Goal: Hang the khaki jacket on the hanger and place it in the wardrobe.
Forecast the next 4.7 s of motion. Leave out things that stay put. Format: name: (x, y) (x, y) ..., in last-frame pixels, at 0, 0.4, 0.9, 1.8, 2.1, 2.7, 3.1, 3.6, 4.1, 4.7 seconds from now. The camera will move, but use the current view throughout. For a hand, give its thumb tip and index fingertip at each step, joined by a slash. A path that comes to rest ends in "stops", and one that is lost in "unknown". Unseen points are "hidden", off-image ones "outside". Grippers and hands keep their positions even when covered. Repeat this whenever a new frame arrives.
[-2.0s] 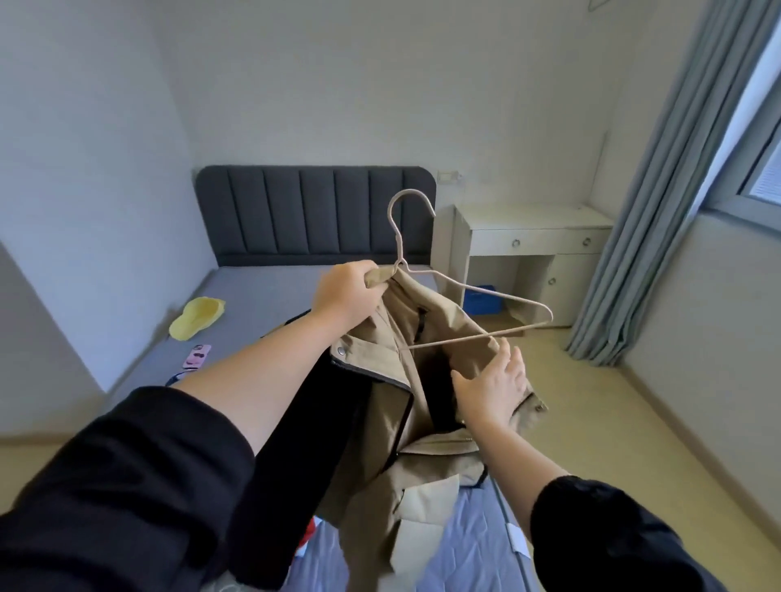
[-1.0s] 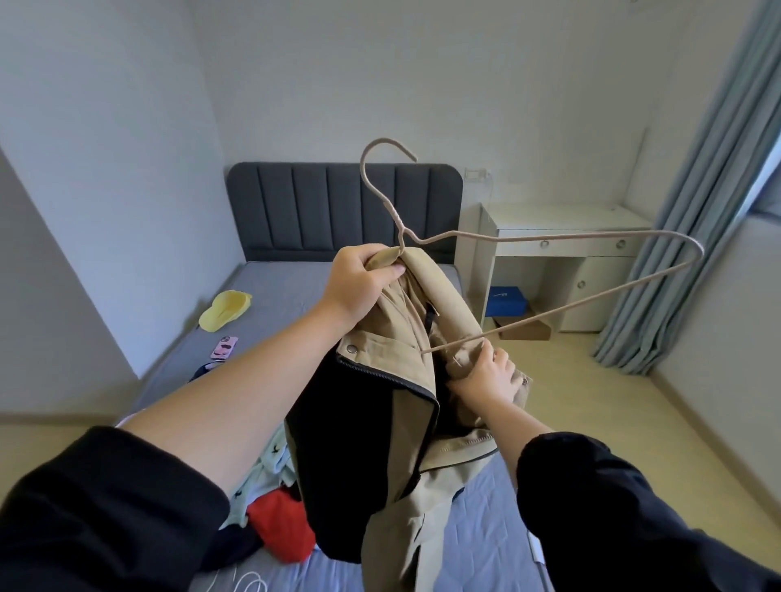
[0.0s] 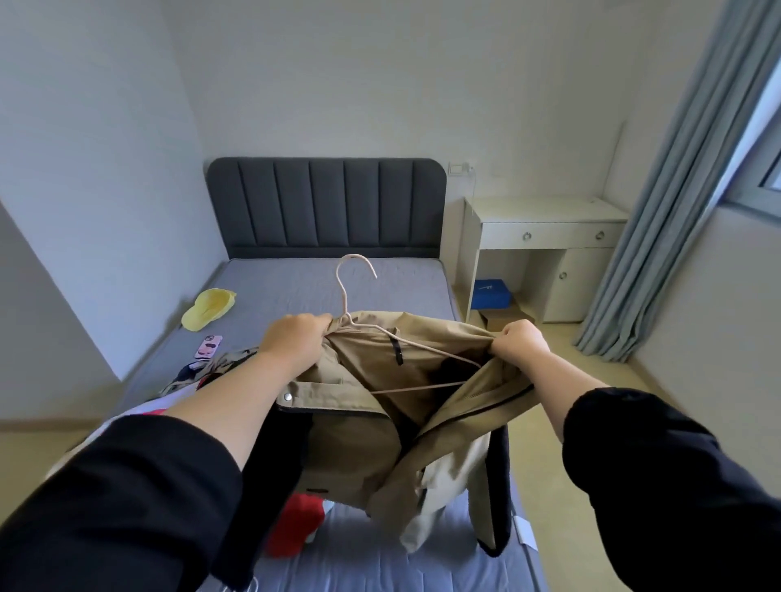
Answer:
khaki jacket with black sleeves: (384, 427) (411, 432) (399, 405) (400, 380) (389, 381) (358, 399) (375, 430) (429, 546) (391, 590) (373, 544)
pale pink hanger: (354, 336) (426, 284) (374, 285) (405, 233) (409, 230) (380, 272) (364, 317) (389, 348) (355, 393) (375, 448)
left hand: (314, 327)/(322, 324) (380, 333)/(386, 335) (358, 291)/(361, 294) (308, 259)/(326, 265) (314, 247)/(320, 251) (279, 281)/(292, 265) (280, 331)/(274, 336) (302, 411)/(307, 384) (275, 440)/(273, 432) (305, 460)/(305, 462)
right hand: (498, 347)/(497, 352) (416, 291)/(417, 298) (464, 297)/(471, 288) (468, 247)/(457, 241) (448, 240)/(455, 244) (422, 292)/(421, 282) (416, 327)/(415, 330) (470, 394)/(477, 399) (408, 416)/(410, 416) (398, 440)/(395, 437)

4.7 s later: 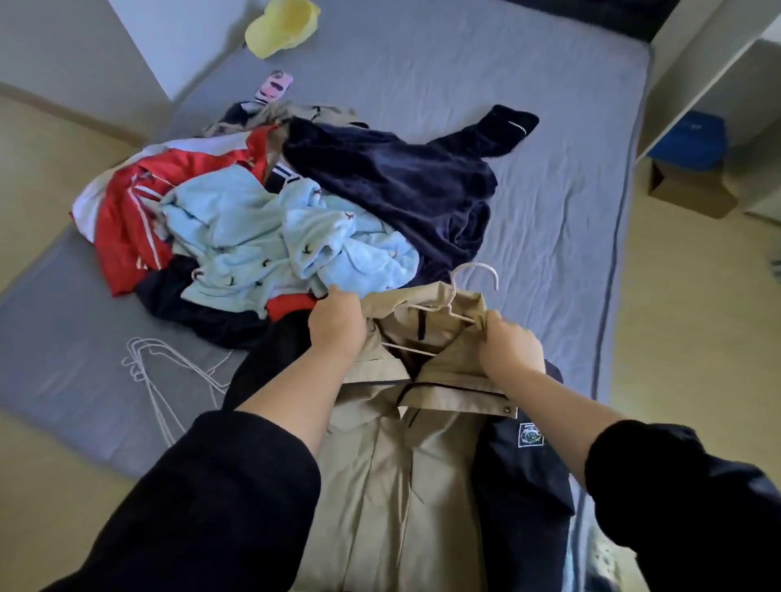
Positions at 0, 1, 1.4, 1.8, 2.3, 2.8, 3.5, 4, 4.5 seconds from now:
khaki jacket with black sleeves: (409, 458) (391, 413) (384, 421) (380, 420) (389, 415) (388, 406) (404, 395) stops
pale pink hanger: (448, 310) (437, 266) stops
left hand: (348, 306)/(349, 307) (397, 415)/(396, 408) (407, 437)/(409, 423) (396, 434)/(406, 430) (412, 388)/(399, 390) (397, 394)/(400, 396) (424, 359)/(411, 366) (438, 311)/(435, 313) (437, 332)/(427, 307)
right hand: (496, 335)/(493, 331) (435, 388)/(436, 384) (408, 387)/(414, 389) (404, 396)/(409, 392) (416, 375)/(425, 386) (432, 328)/(433, 335) (466, 271)/(465, 281) (475, 273)/(474, 287) (462, 306)/(461, 307)

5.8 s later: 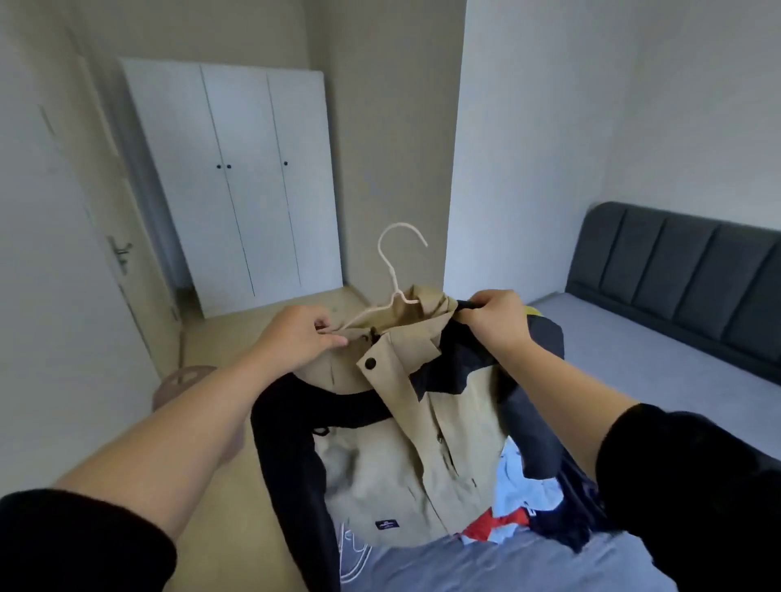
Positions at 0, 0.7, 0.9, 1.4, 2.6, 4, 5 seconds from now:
khaki jacket with black sleeves: (409, 421) (297, 425) (247, 386) (195, 344) (201, 222) (228, 202) (212, 196)
pale pink hanger: (397, 303) (309, 264) (254, 243) (230, 240) (242, 178) (224, 182) (202, 181)
white wardrobe door: (251, 186) (251, 186) (251, 186) (251, 186) (251, 186) (251, 186) (265, 168)
left hand: (346, 336)/(325, 337) (210, 315)/(200, 329) (186, 254)/(182, 268) (150, 251)/(141, 266) (176, 174)/(190, 181) (219, 179)/(217, 180) (195, 182)/(194, 180)
right hand: (457, 311)/(463, 320) (359, 290)/(356, 293) (307, 264)/(305, 269) (247, 233)/(258, 255) (247, 180)/(246, 183) (240, 179)/(236, 179) (228, 169)/(228, 169)

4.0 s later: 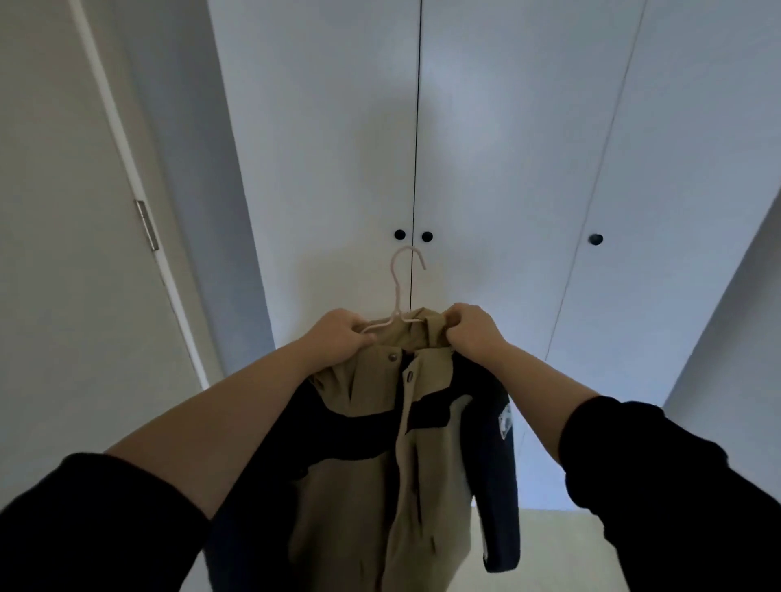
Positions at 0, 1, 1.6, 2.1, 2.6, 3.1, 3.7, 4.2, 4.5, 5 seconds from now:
khaki jacket with black sleeves: (384, 452) (353, 345) (341, 415) (423, 416) (519, 417) (533, 420) (476, 339) (464, 321) (448, 359) (374, 409)
pale pink hanger: (397, 320) (344, 276) (363, 313) (433, 298) (478, 279) (500, 279) (474, 253) (463, 241) (437, 259) (363, 293)
white wardrobe door: (506, 232) (500, 220) (527, 277) (603, 284) (648, 260) stops
white wardrobe door: (330, 220) (330, 220) (330, 220) (330, 220) (330, 220) (330, 220) (330, 220) (324, 222) (299, 264) (237, 290)
left hand: (374, 336)/(365, 346) (322, 286)/(315, 287) (344, 318)/(337, 333) (429, 308)/(417, 313) (502, 303)/(502, 299) (534, 299)/(531, 298) (435, 271)/(432, 270) (419, 269)/(413, 270) (354, 338)/(348, 332) (234, 353)/(242, 349)
right hand: (455, 333)/(440, 324) (424, 243)/(425, 242) (515, 279)/(508, 287) (647, 311)/(652, 317) (617, 311)/(609, 308) (569, 338)/(571, 348) (512, 291)/(510, 292) (481, 277)/(479, 280) (453, 292)/(452, 295) (399, 339)/(395, 333)

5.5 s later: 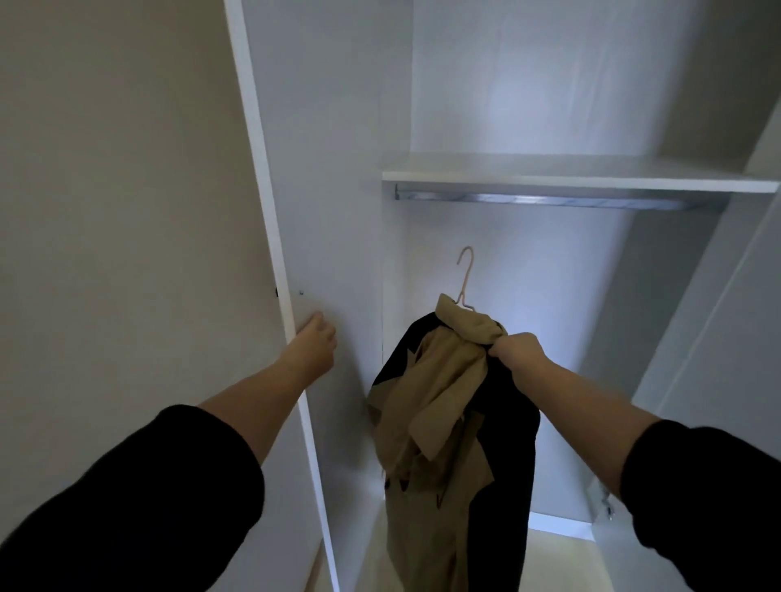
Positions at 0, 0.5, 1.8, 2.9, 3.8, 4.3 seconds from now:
khaki jacket with black sleeves: (458, 439) (476, 379) (451, 283) (443, 279) (458, 279) hidden
pale pink hanger: (461, 303) (478, 267) (454, 212) (440, 220) (461, 207) hidden
white wardrobe door: (332, 269) (317, 222) (317, 222) (317, 222) hidden hidden
left hand: (315, 344)/(316, 343) (403, 340)/(398, 326) (443, 237)/(443, 245) (441, 242)/(436, 248) (586, 316)/(602, 286) outside
right hand: (495, 353)/(494, 350) (513, 313)/(511, 313) (467, 242)/(465, 239) (445, 276)/(442, 268) (627, 323)/(645, 311) outside

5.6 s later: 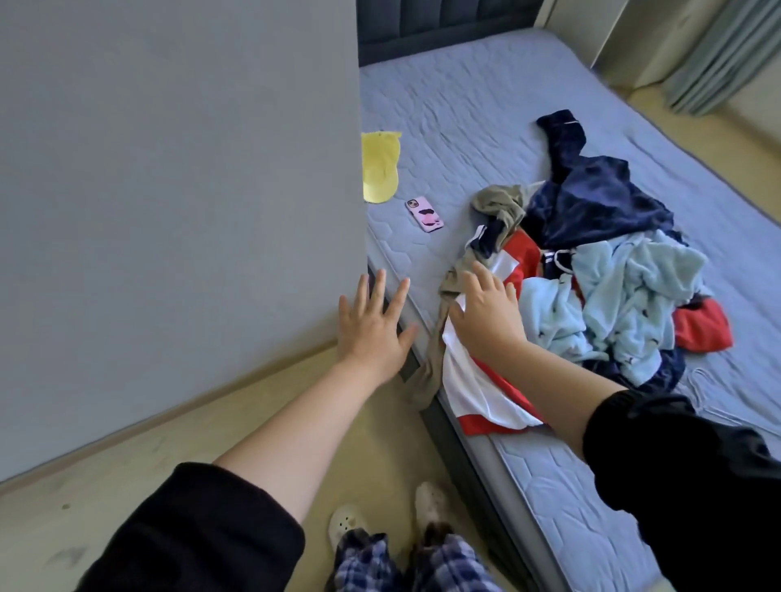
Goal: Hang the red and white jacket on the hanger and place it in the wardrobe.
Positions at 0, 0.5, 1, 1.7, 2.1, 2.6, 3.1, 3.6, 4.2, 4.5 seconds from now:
red and white jacket: (491, 360) (491, 360) (489, 336) (485, 345) (451, 336) (415, 332) (395, 340) (423, 322) (431, 328) (418, 321)
khaki garment with navy striped trim: (488, 232) (488, 232) (488, 232) (488, 232) (488, 232) (488, 232) (490, 257) (490, 240) (492, 248) (492, 248)
left hand: (413, 318)/(402, 275) (457, 332)/(442, 312) (446, 355)/(436, 355) (462, 348)/(474, 342) (461, 342)/(437, 309) (415, 325)/(408, 311) (395, 333)/(392, 323) (421, 307)/(418, 296) (432, 296)/(425, 282) (418, 288)/(409, 276)
right hand: (457, 300)/(464, 272) (483, 338)/(499, 322) (497, 349)/(491, 349) (488, 363)/(480, 320) (455, 331)/(450, 325) (431, 315)/(432, 305) (448, 348)/(433, 339) (491, 237)/(510, 212) (453, 300)/(443, 286) (425, 306)/(411, 292)

